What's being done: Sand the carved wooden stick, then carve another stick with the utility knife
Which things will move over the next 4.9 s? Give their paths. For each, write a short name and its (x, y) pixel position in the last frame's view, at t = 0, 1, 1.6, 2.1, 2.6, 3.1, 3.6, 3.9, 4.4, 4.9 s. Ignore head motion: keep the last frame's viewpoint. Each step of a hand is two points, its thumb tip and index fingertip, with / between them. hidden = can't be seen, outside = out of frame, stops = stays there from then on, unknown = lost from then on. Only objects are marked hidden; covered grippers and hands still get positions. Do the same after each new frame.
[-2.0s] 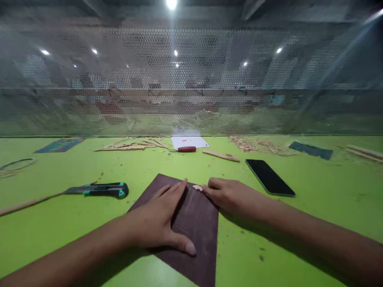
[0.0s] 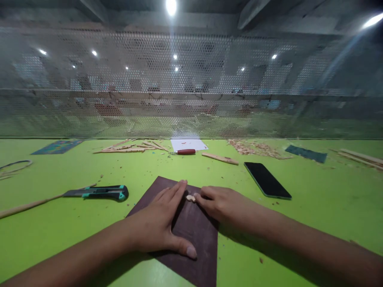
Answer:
carved wooden stick: (193, 199) (188, 215) (188, 216) (201, 186) (203, 194) (202, 197) (194, 202) (194, 202) (189, 202) (190, 203)
right hand: (204, 220)/(195, 211) (203, 218)/(196, 215) (202, 219)/(196, 215) (211, 197)/(205, 195) (209, 195)/(199, 197) (209, 198)/(199, 199) (203, 207)/(196, 207) (202, 207)/(196, 208) (197, 220)/(186, 208) (198, 208)/(189, 205)

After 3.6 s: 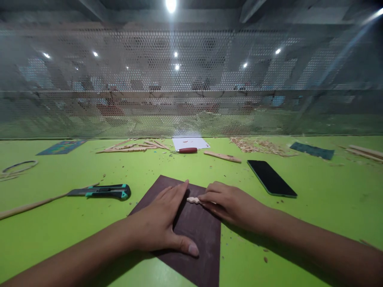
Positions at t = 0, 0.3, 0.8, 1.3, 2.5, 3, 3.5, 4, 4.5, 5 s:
carved wooden stick: (196, 201) (195, 201) (190, 200) (189, 200) (191, 215) (196, 204) (203, 191) (198, 205) (193, 216) (208, 184)
left hand: (201, 260)/(188, 184) (201, 261)/(188, 185) (201, 258)/(188, 185) (202, 260)/(189, 185) (201, 262)/(189, 185) (200, 260)/(190, 186) (202, 258)/(187, 185) (201, 258)/(187, 185) (202, 257)/(187, 185) (200, 252)/(188, 185)
right hand: (205, 205)/(198, 206) (204, 206)/(198, 207) (199, 218)/(188, 207) (200, 207)/(190, 204) (203, 217)/(195, 215) (206, 211)/(196, 209) (206, 210)/(201, 211) (205, 214)/(201, 213) (201, 209)/(204, 214) (213, 194)/(206, 192)

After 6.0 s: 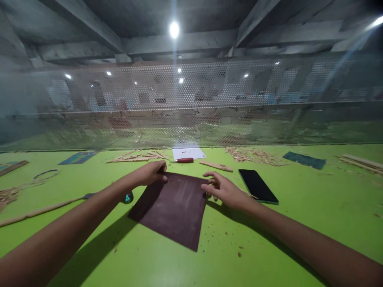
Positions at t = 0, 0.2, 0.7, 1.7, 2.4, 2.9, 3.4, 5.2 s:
dark maroon sandpaper sheet: (175, 204) (179, 185) (185, 163) (187, 159) (175, 153) (182, 159) (187, 160) (186, 166)
left hand: (168, 177)/(168, 171) (168, 162)/(165, 156) (168, 171)/(168, 165) (188, 175)/(185, 167) (183, 167)/(176, 156) (188, 173)/(179, 159) (170, 157)/(171, 154) (171, 158)/(170, 153)
right hand: (202, 185)/(199, 178) (199, 188)/(196, 189) (200, 174)/(201, 174) (189, 169)/(188, 164) (199, 161)/(197, 160) (185, 165)/(190, 150) (194, 161)/(192, 161) unknown

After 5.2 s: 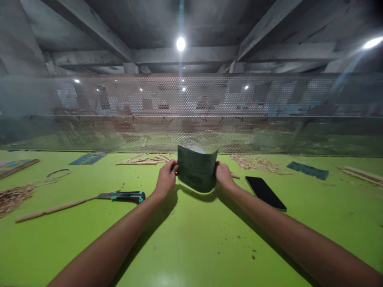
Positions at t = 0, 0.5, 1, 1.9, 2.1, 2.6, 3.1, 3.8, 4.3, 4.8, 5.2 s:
dark maroon sandpaper sheet: (197, 170) (198, 160) (195, 162) (200, 210) stops
carved wooden stick: (245, 192) (245, 192) (245, 192) (222, 185) (225, 194) (223, 192) (217, 194) (216, 200) (214, 200) (214, 200) (211, 202)
left hand: (183, 162)/(181, 157) (181, 162)/(180, 158) (179, 158)/(178, 152) (189, 223)/(190, 190) (188, 223)/(188, 193) (189, 222)/(189, 194) (189, 221)/(188, 195) (191, 221)/(189, 194) stops

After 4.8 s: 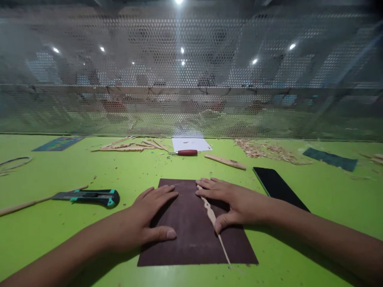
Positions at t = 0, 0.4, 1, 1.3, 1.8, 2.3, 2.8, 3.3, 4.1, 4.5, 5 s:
carved wooden stick: (211, 215) (207, 218) (205, 214) (208, 215) (205, 243) (203, 236) (206, 218) (200, 242) (201, 237) (201, 253) (205, 214)
right hand: (214, 235)/(194, 192) (206, 234)/(197, 195) (207, 210)/(199, 198) (210, 207)/(203, 207) (205, 231)/(201, 233) (206, 226)/(203, 226) (205, 220)/(201, 222) (205, 216)/(202, 220) (203, 222)/(201, 228) (206, 224)/(201, 228) (207, 216)/(200, 219)

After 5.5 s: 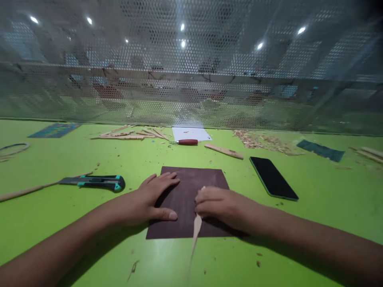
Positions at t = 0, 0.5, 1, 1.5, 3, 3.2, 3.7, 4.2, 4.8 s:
carved wooden stick: (197, 224) (205, 192) (203, 216) (196, 217) (204, 190) (205, 194) (207, 197) (203, 199) (207, 189)
right hand: (204, 200)/(198, 203) (205, 195)/(200, 200) (206, 203)/(202, 208) (202, 195)/(200, 200) (198, 187)/(208, 195) (199, 192)/(215, 200) (218, 227)/(196, 203) (201, 226)/(194, 187) (201, 210)/(196, 179)

